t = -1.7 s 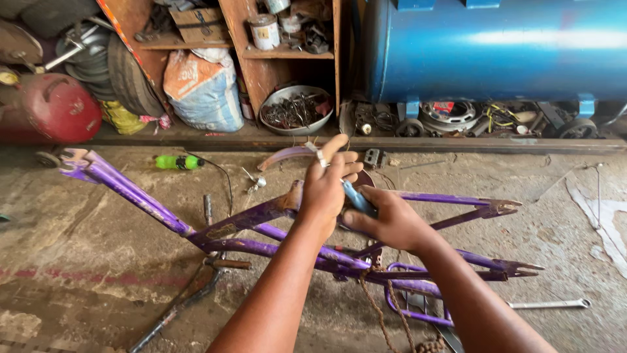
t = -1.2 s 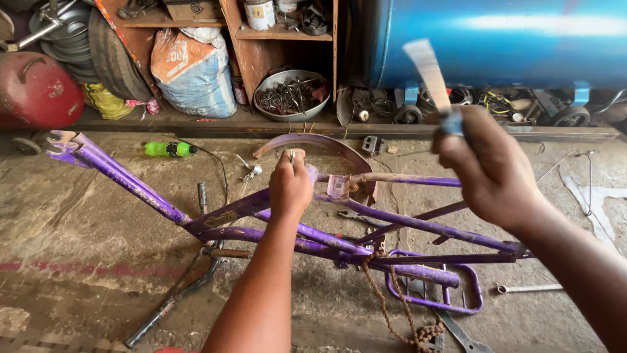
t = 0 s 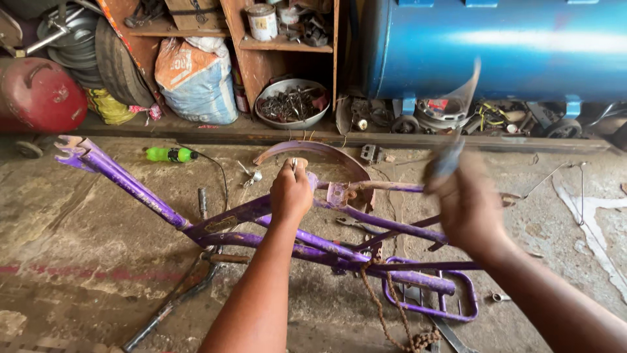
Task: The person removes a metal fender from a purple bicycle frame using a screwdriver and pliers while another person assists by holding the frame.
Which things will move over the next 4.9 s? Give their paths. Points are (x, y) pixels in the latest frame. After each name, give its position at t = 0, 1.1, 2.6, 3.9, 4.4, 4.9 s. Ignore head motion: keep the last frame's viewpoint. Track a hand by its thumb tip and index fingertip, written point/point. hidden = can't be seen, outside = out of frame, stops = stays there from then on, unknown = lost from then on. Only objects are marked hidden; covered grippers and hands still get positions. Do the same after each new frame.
purple bicycle frame: (312, 238) (329, 240) (317, 215) (326, 245) stops
blue-handled screwdriver: (455, 147) (413, 174) (331, 219) (367, 149) stops
small silver wrench: (294, 164) (359, 182) (318, 164) (337, 135) (343, 146) (343, 149)
left hand: (300, 163)/(303, 164) (361, 196)/(357, 196) (330, 164)/(322, 172) (353, 142)/(345, 136) (362, 153)/(351, 142) (366, 156)/(353, 145)
right hand: (421, 174)/(416, 165) (404, 191)/(415, 191) (335, 192)/(333, 191) (362, 119)/(374, 98) (346, 122)/(379, 105) (347, 122)/(380, 106)

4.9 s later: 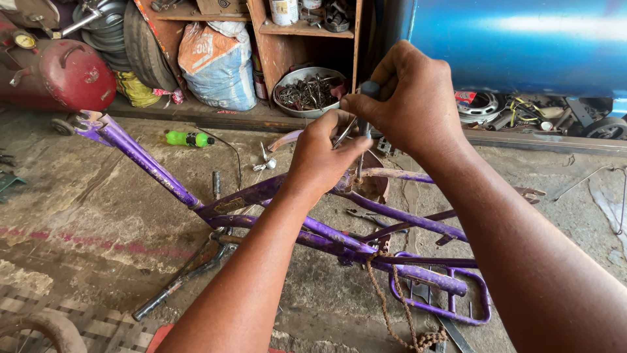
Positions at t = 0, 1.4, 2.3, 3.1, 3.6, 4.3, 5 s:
purple bicycle frame: (321, 229) (331, 207) (311, 223) (321, 237) (324, 238) (326, 240) (322, 234)
blue-handled screwdriver: (364, 129) (354, 157) (333, 135) (331, 147) stops
pliers with dark handles: (368, 218) (374, 215) (492, 228) (408, 208) (384, 218) (371, 210) (384, 211)
small silver wrench: (345, 132) (350, 146) (326, 132) hidden hidden hidden hidden
left hand: (369, 141)/(357, 129) (342, 159)/(341, 143) (328, 151)/(318, 150) (332, 163)/(320, 158) (328, 157)/(321, 159) (323, 157)/(321, 158) (329, 158)/(322, 158)
right hand: (348, 102)/(383, 85) (380, 237)/(386, 223) (505, 268)/(516, 269) (439, 256)/(438, 232) (425, 264)/(429, 241) (421, 243)/(424, 228) (448, 245)/(443, 238)

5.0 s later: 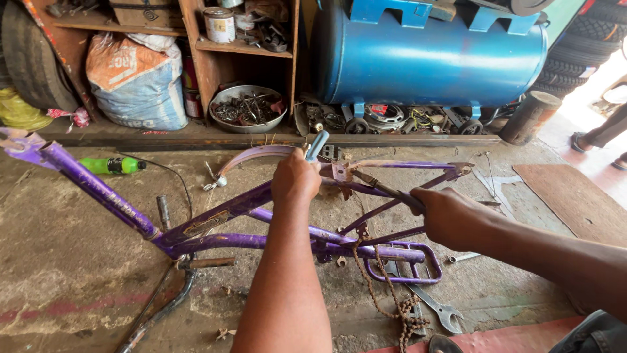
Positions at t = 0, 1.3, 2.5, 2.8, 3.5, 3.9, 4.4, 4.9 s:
purple bicycle frame: (315, 232) (303, 228) (313, 227) (314, 228) (309, 229) (307, 229) (313, 229) (329, 221)
blue-handled screwdriver: (313, 152) (308, 156) (299, 163) (301, 164) (307, 160) (311, 161) (310, 159) (336, 126)
pliers with dark handles: (390, 192) (372, 196) (385, 207) (385, 207) (380, 204) (373, 200) (384, 205) (396, 148)
left hand: (316, 163)/(305, 164) (315, 166)/(300, 164) (309, 174)/(282, 160) (309, 174)/(285, 160) (311, 171)/(296, 167) (315, 172)/(297, 163) (314, 168)/(296, 163) (344, 138)/(340, 151)
right hand: (425, 216)/(417, 213) (386, 204)/(361, 198) (399, 214)/(376, 208) (403, 213)/(378, 213) (389, 204)/(380, 209) (371, 195)/(356, 198) (380, 203)/(372, 213) (395, 177)/(405, 171)

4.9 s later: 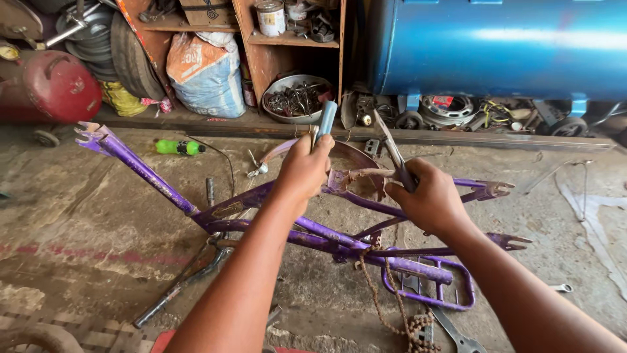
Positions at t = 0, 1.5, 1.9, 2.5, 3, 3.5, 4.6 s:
blue-handled screwdriver: (324, 129) (302, 115) (289, 142) (287, 136) (290, 111) (297, 104) (325, 137)
pliers with dark handles: (395, 155) (356, 192) (363, 175) (324, 175) (316, 181) (355, 181) (393, 160)
small silver wrench: (313, 135) (339, 174) (347, 169) (372, 182) (383, 180) hidden (398, 174)
left hand: (330, 143)/(331, 155) (288, 104)/(317, 115) (309, 134)/(308, 138) (302, 117)/(307, 131) (308, 94)/(305, 115) (301, 89)/(311, 98) (342, 130)/(334, 139)
right hand: (388, 188)/(405, 182) (360, 206)/(357, 181) (361, 187)/(356, 187) (381, 185)/(375, 189) (386, 151)/(378, 166) (366, 158)/(354, 171) (413, 134)/(396, 141)

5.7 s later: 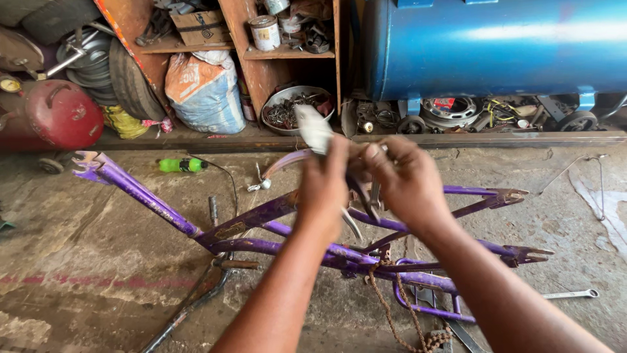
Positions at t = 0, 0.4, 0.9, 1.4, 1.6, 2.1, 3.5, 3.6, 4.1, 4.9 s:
purple bicycle frame: (321, 245) (309, 241) (307, 239) (307, 241) (308, 242) (308, 240) (306, 242) (307, 242) (312, 243) (323, 248)
pliers with dark handles: (333, 165) (288, 166) (304, 175) (304, 175) (305, 174) (298, 170) (244, 157) (246, 157) (297, 277) (331, 226)
small silver wrench: (375, 181) (374, 170) (362, 177) (353, 188) (356, 191) (363, 200) (367, 188) (376, 187) (385, 182) (389, 179)
left hand: (342, 135)/(362, 152) (316, 170)/(295, 164) (330, 193)/(302, 182) (328, 190)/(297, 180) (326, 190)/(297, 179) (306, 174)/(301, 184) (259, 145)/(253, 162) (267, 149)/(252, 144) (310, 280)/(301, 238) (320, 255)/(321, 255)
right hand: (370, 147)/(367, 162) (383, 147)/(382, 146) (363, 155)/(363, 146) (356, 166)/(356, 165) (363, 204)/(355, 200) (360, 202)/(360, 197) (373, 182)/(367, 185) (381, 177)/(374, 180) (392, 168)/(384, 174) (395, 165)/(388, 168)

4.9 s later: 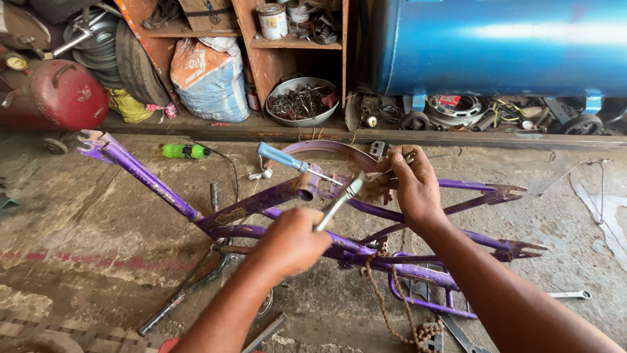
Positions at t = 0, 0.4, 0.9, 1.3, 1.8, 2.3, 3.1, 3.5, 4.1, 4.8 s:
purple bicycle frame: (323, 235) (318, 233) (308, 228) stops
pliers with dark handles: (331, 211) (360, 286) (358, 233) (356, 222) (357, 217) (355, 217) (360, 219) (362, 218) (364, 216) (362, 222)
small silver wrench: (392, 168) (393, 167) (396, 166) (385, 167) (377, 163) (371, 163) (375, 156) (366, 159) (362, 158) (350, 185)
left hand: (319, 238)/(320, 239) (359, 316)/(362, 298) (365, 256)/(366, 242) (359, 238)/(362, 238) (365, 237)/(362, 213) (364, 233)/(360, 215) (365, 227)/(355, 219) (360, 227)/(353, 217) (362, 229)/(352, 216) (361, 231)/(356, 221)
right hand: (398, 154)/(391, 157) (399, 153)/(392, 156) (408, 148)/(400, 150) (403, 150)/(392, 150) (388, 154)/(380, 154) (382, 155)/(373, 156) (389, 139)/(382, 147) (367, 138)/(364, 132) (357, 139)/(356, 130) (358, 187)/(359, 190)

